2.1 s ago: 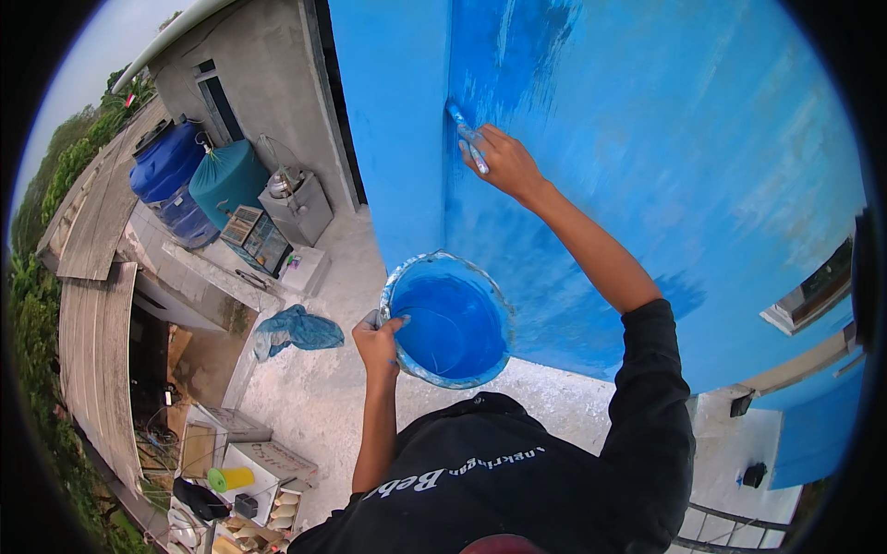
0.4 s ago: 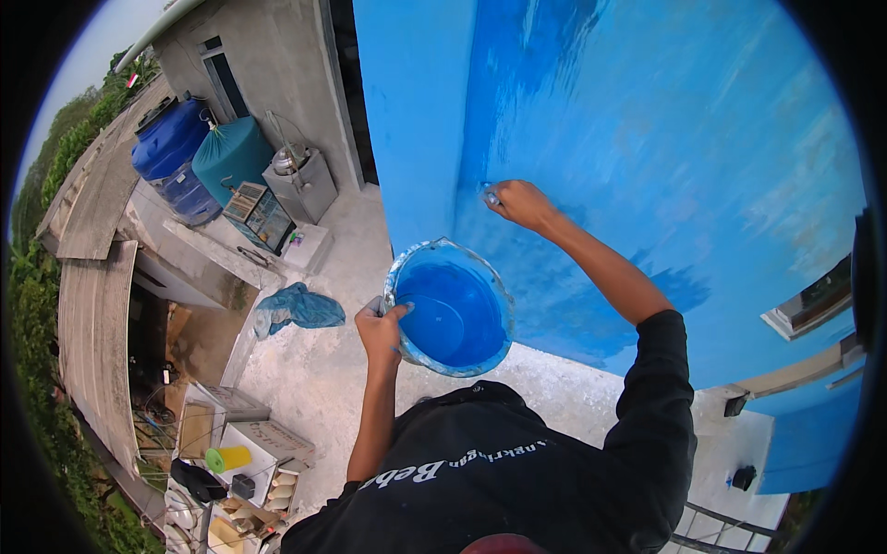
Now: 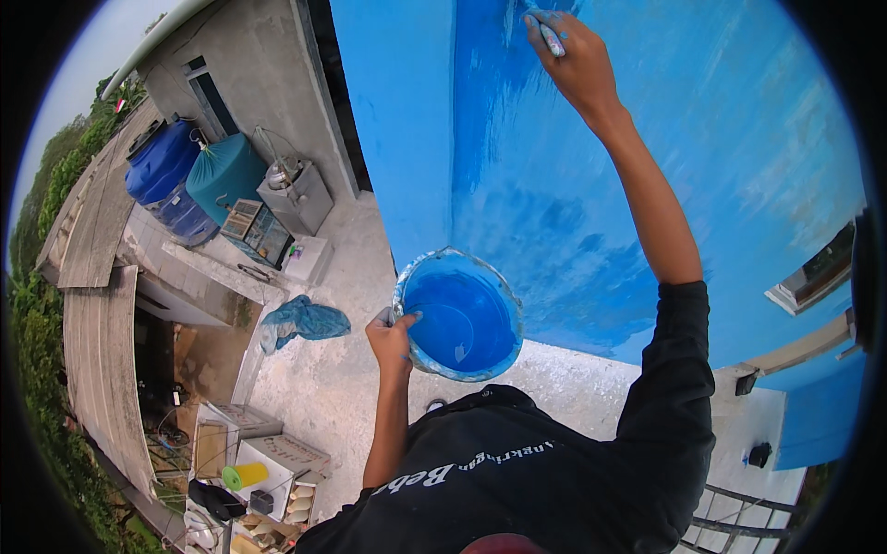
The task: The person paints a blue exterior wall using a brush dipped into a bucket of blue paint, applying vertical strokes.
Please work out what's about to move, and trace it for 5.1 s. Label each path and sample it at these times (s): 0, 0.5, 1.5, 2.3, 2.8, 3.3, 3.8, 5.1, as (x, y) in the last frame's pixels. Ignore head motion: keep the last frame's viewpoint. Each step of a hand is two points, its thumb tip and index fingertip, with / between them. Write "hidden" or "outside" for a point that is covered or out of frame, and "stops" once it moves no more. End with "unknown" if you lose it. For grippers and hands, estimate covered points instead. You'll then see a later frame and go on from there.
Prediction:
blue paint bucket: (459, 316) (458, 320) (478, 306) (474, 314) (474, 320) (491, 334) (530, 385) (550, 443)
paintbrush: (543, 26) (495, 43) outside (519, 68) outside outside (596, 326) (530, 426)
left hand: (415, 318)/(413, 310) (416, 318)/(413, 314) (420, 303)/(417, 294) (424, 312)/(422, 304) (423, 319)/(421, 310) (440, 340)/(437, 332) (485, 401)/(482, 397) (512, 444)/(506, 448)
right hand: (527, 41)/(527, 25) (501, 42)/(504, 40) outside (527, 78)/(527, 72) outside outside (591, 328)/(584, 321) (530, 428)/(524, 426)

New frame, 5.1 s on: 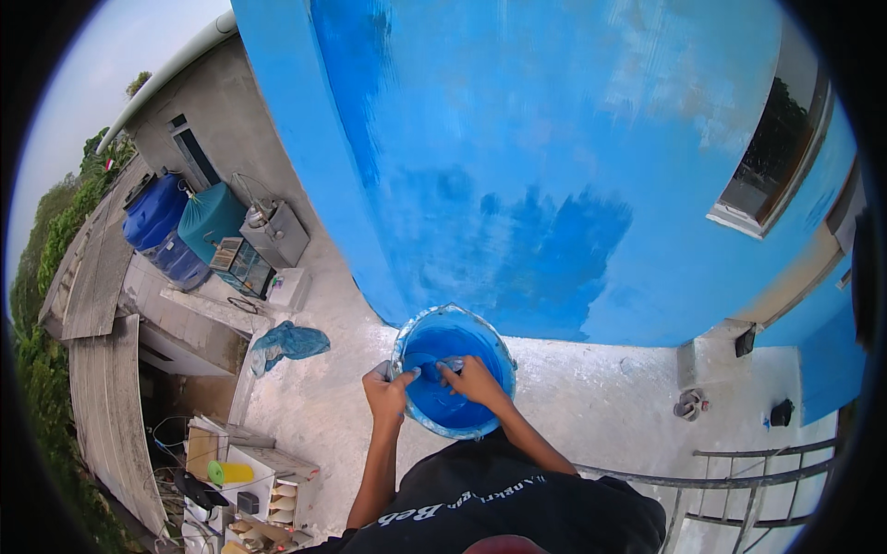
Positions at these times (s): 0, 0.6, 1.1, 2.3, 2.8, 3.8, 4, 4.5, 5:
blue paint bucket: (453, 373) (454, 390) (461, 406) (488, 399) (505, 362) (438, 262) (428, 248) (426, 247) (427, 239)
paintbrush: (443, 367) (444, 375) (457, 389) (484, 392) (516, 345) (475, 191) (461, 75) (427, 78) outside
left hand: (413, 373)/(408, 376) (413, 384)/(408, 384) (421, 394)/(416, 396) (448, 391)/(446, 386) (468, 355)/(464, 357) (391, 265)/(390, 262) (382, 252)/(381, 247) (380, 248)/(379, 243) (387, 241)/(384, 244)
right hand: (440, 366)/(440, 370) (439, 374)/(442, 380) (453, 389)/(456, 398) (484, 392)/(484, 400) (518, 343)/(517, 349) (497, 179)/(481, 185) (472, 66)/(464, 67) (426, 86)/(423, 76) outside

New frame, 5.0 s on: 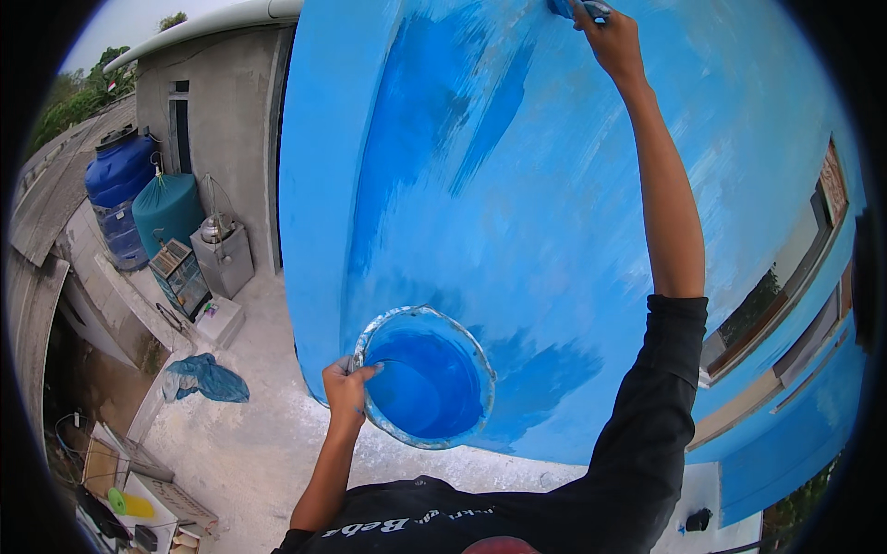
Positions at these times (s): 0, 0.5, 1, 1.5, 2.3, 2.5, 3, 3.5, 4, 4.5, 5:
blue paint bucket: (424, 377) (421, 377) (410, 379) (408, 375) (399, 377) (399, 376) (392, 376) (389, 375) (387, 376) (381, 380) (407, 408)
paintbrush: (579, 7) (474, 131) (458, 139) (533, 9) (517, 55) (460, 172) (514, 120) (510, 121) (482, 170) (477, 314) (516, 418)
left hand: (377, 366)/(374, 368) (378, 373)/(376, 372) (370, 378)/(366, 385) (364, 377)/(360, 376) (357, 378)/(354, 377) (358, 374)/(354, 380) (353, 375)/(346, 382) (353, 376)/(349, 380) (352, 379)/(350, 379) (346, 384)/(344, 385) (372, 399)/(370, 397)
right hand: (572, 14)/(568, 9) (474, 133)/(478, 129) (465, 149)/(459, 137) (522, 16)/(523, 10) (523, 71)/(515, 56) (469, 185)/(458, 173) (508, 139)/(507, 127) (503, 132)/(506, 129) (483, 179)/(482, 174) (486, 317)/(477, 318) (540, 416)/(522, 419)

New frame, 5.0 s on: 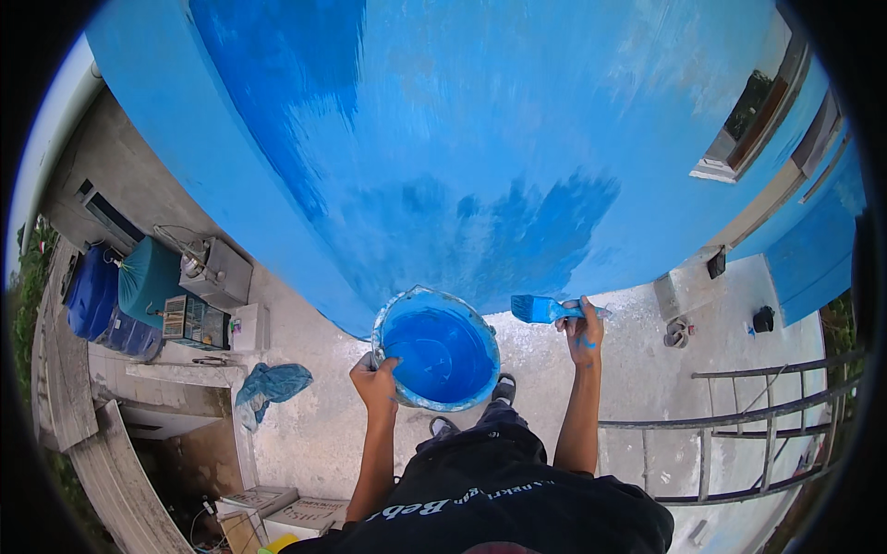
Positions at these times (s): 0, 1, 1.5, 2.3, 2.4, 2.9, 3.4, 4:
blue paint bucket: (435, 349) (509, 316) (518, 301) (480, 289) (482, 288) (540, 304) (565, 345) (550, 390)
paintbrush: (557, 310) (500, 322) (510, 306) (477, 292) (487, 284) (522, 303) (566, 320) (547, 367)
left hand: (396, 358)/(393, 358) (470, 311)/(469, 309) (481, 299)/(477, 302) (447, 281)/(436, 285) (448, 279)/(438, 284) (503, 299)/(501, 300) (535, 351)/(536, 348) (525, 401)/(525, 403)
right hand: (583, 299)/(564, 309) (498, 321)/(502, 324) (508, 307)/(508, 308) (481, 287)/(479, 295) (488, 283)/(485, 292) (524, 301)/(526, 314) (565, 318)/(568, 329) (546, 367)/(542, 367)

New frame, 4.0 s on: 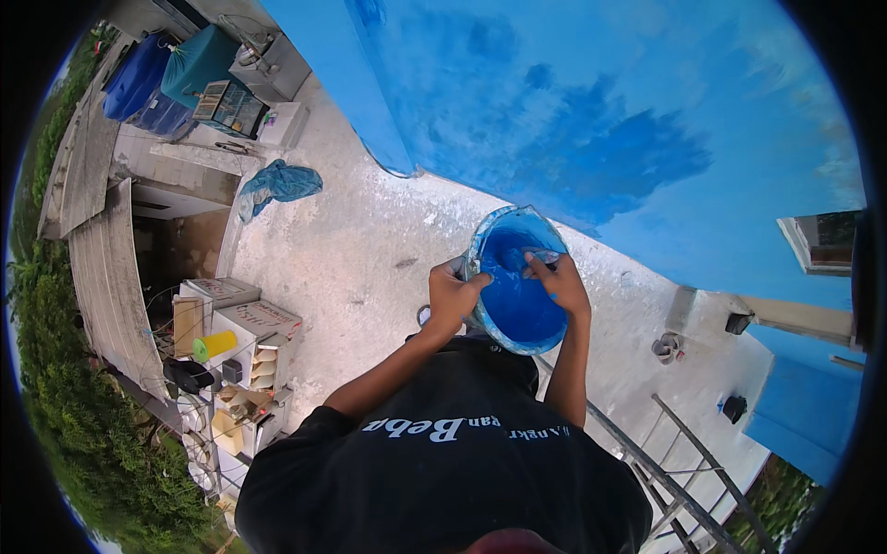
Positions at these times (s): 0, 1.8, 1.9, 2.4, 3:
blue paint bucket: (521, 280) (366, 124) (352, 120) (339, 128) (340, 128)
paintbrush: (532, 258) (418, 12) outside (430, 56) (466, 44)
left hand: (488, 275)/(486, 277) (320, 128)/(323, 124) (308, 126)/(311, 122) (297, 131)/(299, 128) (300, 133)/(298, 131)
right hand: (531, 255)/(527, 256) (439, 17)/(433, 14) outside (437, 59)/(434, 56) (476, 49)/(472, 44)

